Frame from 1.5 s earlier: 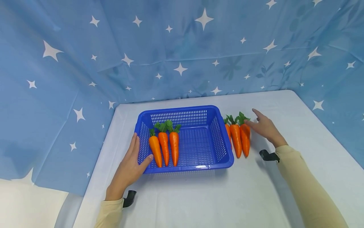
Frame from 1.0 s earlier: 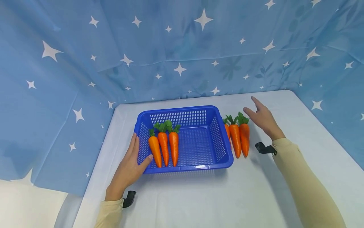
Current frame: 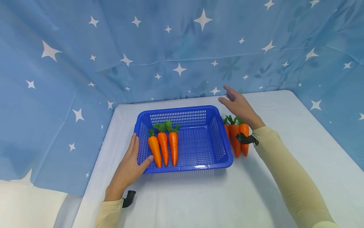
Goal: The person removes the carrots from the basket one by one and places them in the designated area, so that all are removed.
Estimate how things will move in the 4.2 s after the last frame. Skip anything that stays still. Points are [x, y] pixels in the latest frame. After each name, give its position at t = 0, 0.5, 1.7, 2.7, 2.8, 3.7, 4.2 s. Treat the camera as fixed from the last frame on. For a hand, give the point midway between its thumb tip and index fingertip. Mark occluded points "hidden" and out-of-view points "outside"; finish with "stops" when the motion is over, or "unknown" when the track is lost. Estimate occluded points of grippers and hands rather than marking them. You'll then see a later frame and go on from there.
right hand: [224, 91] [211, 91] [180, 110] [174, 126] [173, 127] [175, 139] [177, 138]

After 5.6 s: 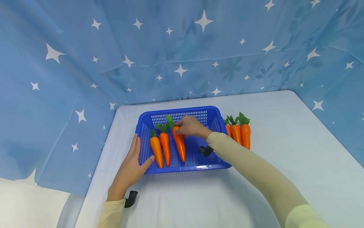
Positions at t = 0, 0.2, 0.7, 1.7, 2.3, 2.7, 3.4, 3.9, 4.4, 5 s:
orange carrot with green leaves: [180, 141] [181, 139] [188, 134] [211, 126] [237, 129] [252, 127] [258, 136] stops
right hand: [178, 130] [178, 128] [186, 122] [211, 113] [240, 111] [255, 114] [262, 123] [260, 124] [259, 125] [265, 115]

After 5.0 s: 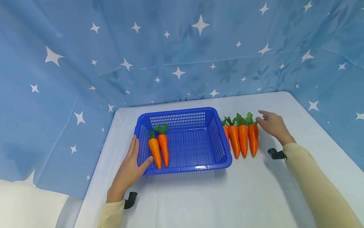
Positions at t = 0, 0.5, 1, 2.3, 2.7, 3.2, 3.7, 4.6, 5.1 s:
right hand: [262, 115] [252, 102] [227, 97] [178, 117] [167, 124] [160, 132] [160, 135] [167, 141] [165, 139]

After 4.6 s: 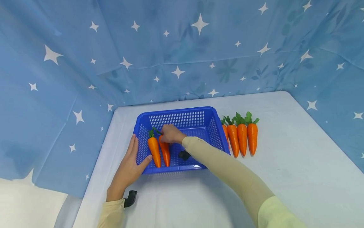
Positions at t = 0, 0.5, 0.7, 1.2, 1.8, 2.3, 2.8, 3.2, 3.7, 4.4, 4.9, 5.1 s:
orange carrot with green leaves: [165, 148] [166, 147] [166, 145] [171, 138] [186, 132] [202, 125] [218, 124] [233, 125] [253, 130] [267, 136] stops
right hand: [166, 140] [164, 138] [164, 134] [170, 127] [186, 120] [203, 112] [221, 110] [237, 111] [258, 114] [272, 122] [271, 123] [268, 123]

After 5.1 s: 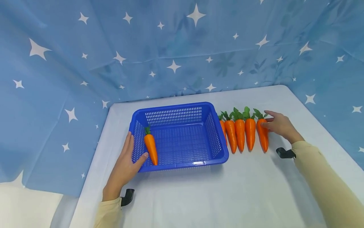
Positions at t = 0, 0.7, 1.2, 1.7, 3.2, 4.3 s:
right hand: [266, 118] [270, 113] [264, 103] [245, 94] [189, 95] [152, 122]

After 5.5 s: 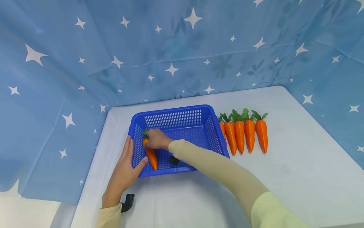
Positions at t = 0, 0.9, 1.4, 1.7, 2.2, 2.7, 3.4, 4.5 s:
lighter yellow-orange carrot: [150, 153] [152, 152] [156, 149] [159, 146] [170, 139] [181, 133] [210, 122] [276, 127]
right hand: [146, 140] [147, 144] [151, 139] [155, 136] [165, 128] [177, 121] [209, 108] [278, 114]

